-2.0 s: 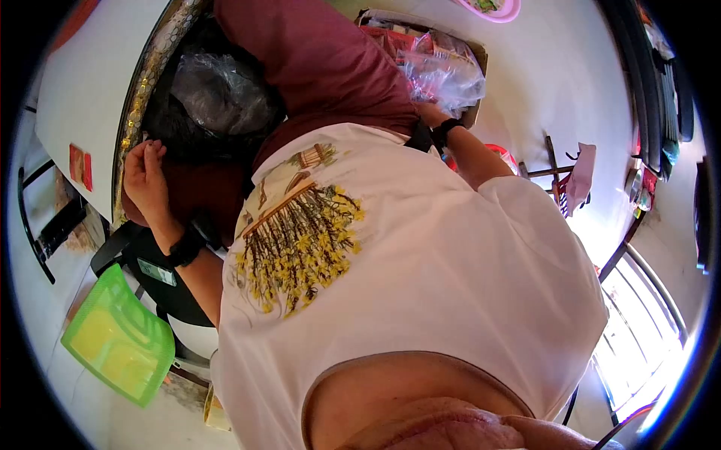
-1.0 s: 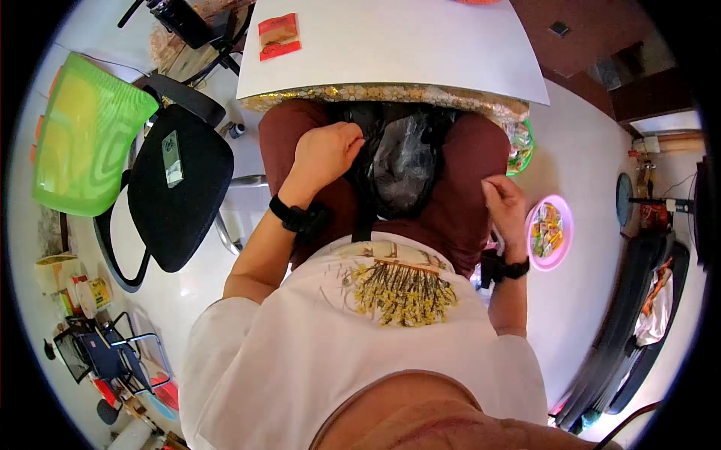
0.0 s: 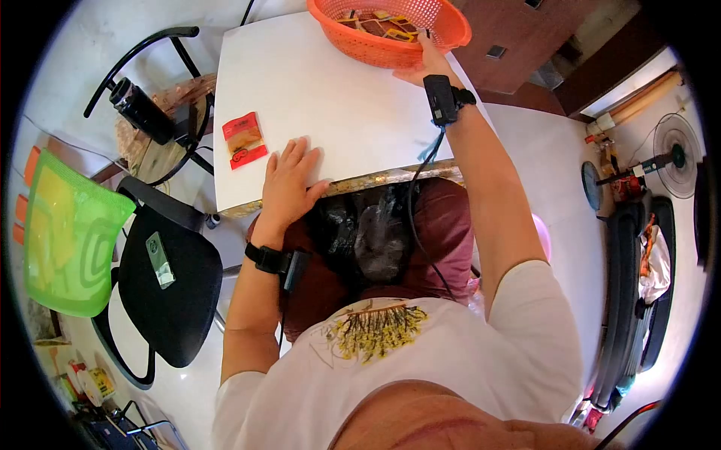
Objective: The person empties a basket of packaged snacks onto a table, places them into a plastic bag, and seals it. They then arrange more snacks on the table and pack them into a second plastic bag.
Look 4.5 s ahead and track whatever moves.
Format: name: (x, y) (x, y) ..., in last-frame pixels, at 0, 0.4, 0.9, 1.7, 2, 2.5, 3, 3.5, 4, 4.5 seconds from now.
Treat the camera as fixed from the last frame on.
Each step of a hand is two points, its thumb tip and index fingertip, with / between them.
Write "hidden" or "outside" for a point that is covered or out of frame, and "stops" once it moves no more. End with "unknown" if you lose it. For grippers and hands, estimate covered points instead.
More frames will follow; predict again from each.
orange plastic basket: (389, 27) (399, 51) (415, 88) (422, 92) (421, 98) (416, 94) (416, 91) (420, 92) (417, 99) (419, 109)
small red-ended snack packet: hidden hidden (420, 105) (419, 105) (332, 73) (318, 125) (337, 125) stops
left hand: (324, 182)/(314, 150) (323, 182)/(316, 149) (303, 165)/(302, 157) (416, 114)/(402, 102) (335, 87)/(334, 75) (309, 128)/(300, 114) (442, 111)/(434, 80) (429, 110)/(417, 93) (393, 61)/(375, 37) (267, 110)/(261, 109)
right hand: (413, 34)/(411, 40) (414, 85)/(411, 78) (410, 132)/(412, 121) (408, 132)/(412, 119) (411, 130)/(411, 120) (403, 133)/(404, 122) (403, 133)/(406, 121) (410, 128)/(415, 117) stops

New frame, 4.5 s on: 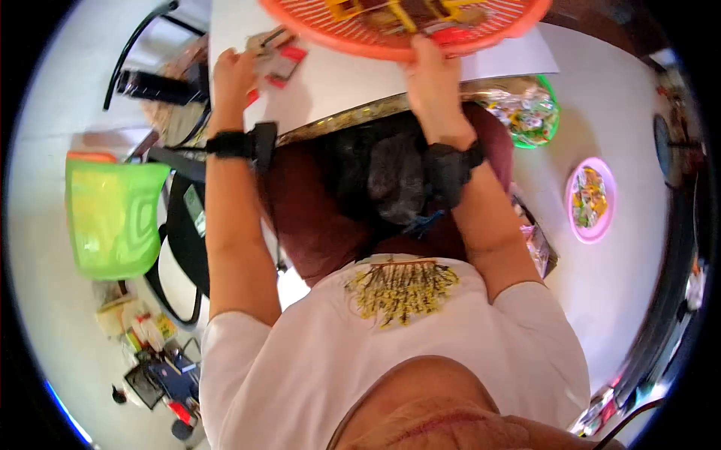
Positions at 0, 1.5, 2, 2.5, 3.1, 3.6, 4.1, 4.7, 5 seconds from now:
orange plastic basket: (403, 13) outside (401, 6) outside outside outside outside outside outside
red and brown snack packet: (451, 36) (437, 11) (236, 47) (269, 53) stops
small wrapped yellow cake: hidden hidden (388, 21) (388, 21) (388, 21) (368, 16) (355, 13) (274, 24) (274, 24)
left hand: (251, 54)/(249, 54) (433, 23)/(439, 2) (222, 44)/(217, 32) (256, 12)/outside (339, 8)/outside (387, 35)/(380, 11) (366, 24)/outside (257, 26)/(229, 15) outside
right hand: (417, 38)/(417, 31) (402, 40)/(414, 23) (423, 39)/(433, 19) (416, 40)/(422, 22) (412, 43)/(425, 23) (413, 42)/(421, 27) (416, 42)/(422, 27) (438, 34)/(455, 12) (433, 43)/(446, 19)

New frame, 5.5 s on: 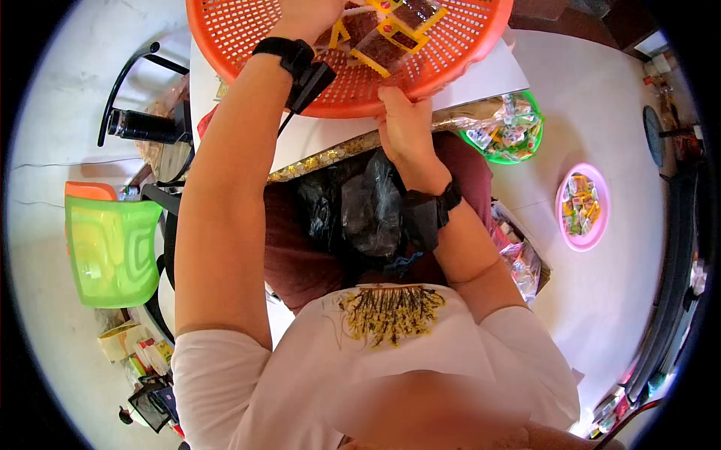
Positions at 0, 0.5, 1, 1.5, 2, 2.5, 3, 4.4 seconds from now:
orange plastic basket: (351, 38) (362, 34) (356, 31) outside outside hidden hidden hidden
clear zip bag: (371, 208) (371, 208) (371, 208) (371, 208) (371, 208) (371, 208) (374, 205) (380, 229)
black-banded snack packet: hidden hidden (236, 96) (221, 111) stops
left hand: outside (227, 5)/(224, 16) (246, 116)/(217, 97) (277, 135)/(272, 137) (272, 138)/(269, 139) (269, 139)/(266, 143) (277, 158)/(270, 148) (301, 229)/(317, 228)
right hand: (380, 89)/(391, 65) (382, 85)/(394, 60) (380, 82)/(394, 55) (370, 39)/(370, 24) outside (375, 205)/(373, 197) (391, 239)/(391, 217) (478, 168)/(480, 161)

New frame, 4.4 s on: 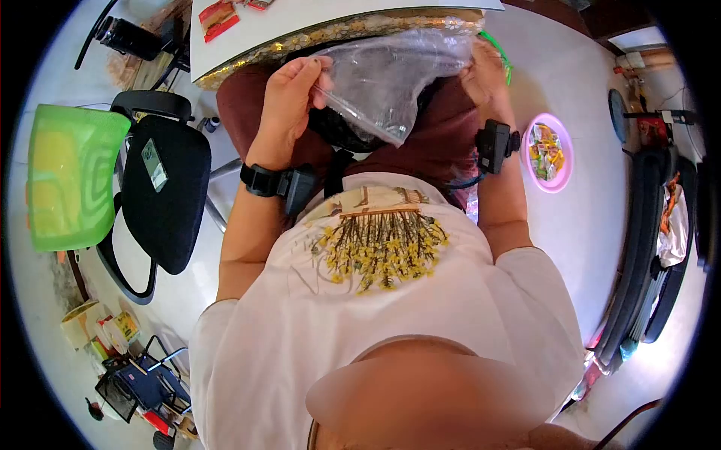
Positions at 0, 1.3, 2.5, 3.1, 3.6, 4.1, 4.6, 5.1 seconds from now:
clear zip bag: (385, 81) (373, 19) (382, 10) outside outside outside outside outside
left hand: (314, 61)/(328, 65) (353, 46)/(353, 48) (339, 27)/(339, 31) (374, 42)/(379, 28) (379, 1)/outside (357, 7)/(350, 4) outside outside
right hand: (471, 42)/(471, 39) (369, 64)/(380, 60) (403, 23)/(406, 21) (381, 14)/(375, 4) (388, 11)/outside outside outside outside

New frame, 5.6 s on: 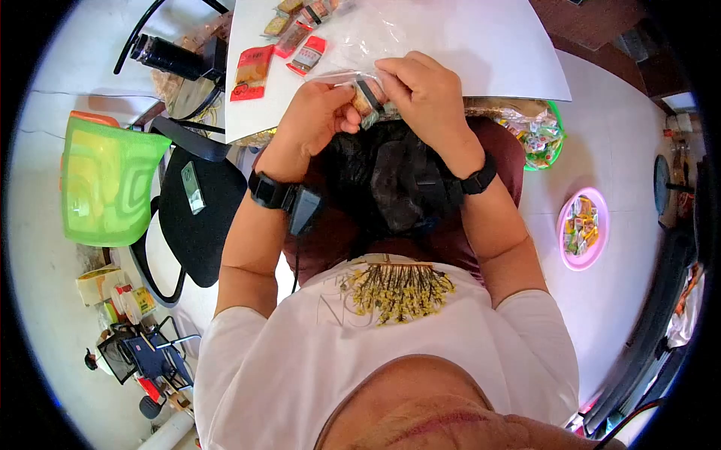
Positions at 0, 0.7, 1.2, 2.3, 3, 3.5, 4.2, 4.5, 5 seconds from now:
clear zip bag: (374, 43) (397, 40) (388, 49) (397, 39) (395, 42) (393, 42) (406, 37) (402, 41) (394, 38)
small red-ended snack packet: (306, 56) (306, 56) (311, 48) (440, 24) stops
red and brown snack packet: (292, 39) (292, 39) (292, 39) (292, 39) (302, 29) (269, 70) (398, 7) (404, 8) (404, 8)
black-banded snack packet: (367, 96) (408, 20) stops
left hand: (351, 86)/(362, 82) (372, 88)/(379, 76) (309, 63)/(295, 55) (415, 66)/(418, 57) (295, 41)/(289, 33) (273, 78)/(275, 72) (396, 46)/(403, 21) (384, 116)/(393, 117) (329, 17)/(319, 9)
right hand: (382, 79)/(381, 69) (392, 80)/(392, 75) (405, 66)/(405, 61) (390, 82)/(390, 73) (389, 80)/(391, 75) (394, 76)/(395, 69) (389, 85)/(387, 74) (388, 89)/(390, 81) (381, 90)/(383, 82)

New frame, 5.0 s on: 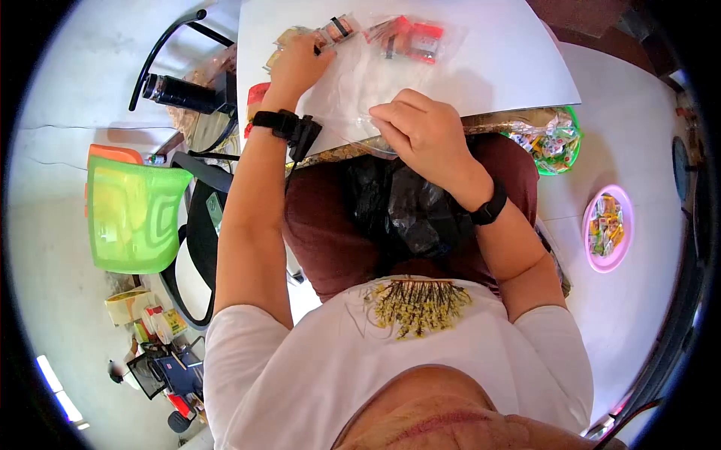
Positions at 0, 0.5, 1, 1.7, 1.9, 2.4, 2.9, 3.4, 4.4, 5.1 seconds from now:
clear zip bag: (385, 70) (383, 71) (398, 68) (409, 68) (406, 70) (400, 70) (400, 71) (410, 66) (394, 72) (382, 79)
black-banded snack packet: (319, 42) (297, 70) (377, 142) (445, 36) stops
black-banded snack packet: (340, 28) (340, 28) (340, 28) (340, 28) (340, 28) (340, 28) (293, 104) (320, 86) (390, 48) (390, 48)
left hand: (326, 48)/(316, 40) (288, 65)/(290, 65) (363, 129)/(375, 124) (396, 124)/(398, 119) (324, 94)/(327, 109) (345, 36)/(328, 21) (295, 106)/(295, 96) (403, 109)/(403, 83) (406, 125)/(406, 120) (277, 61)/(269, 57)
right hand: (379, 125)/(380, 117) (385, 119)/(382, 113) (384, 123)/(388, 115) (394, 121)/(393, 106) (390, 124)/(389, 110) (387, 121)/(385, 114) (389, 118)/(387, 110) (389, 115)/(386, 104) (382, 121)/(378, 109) (381, 125)/(379, 117)

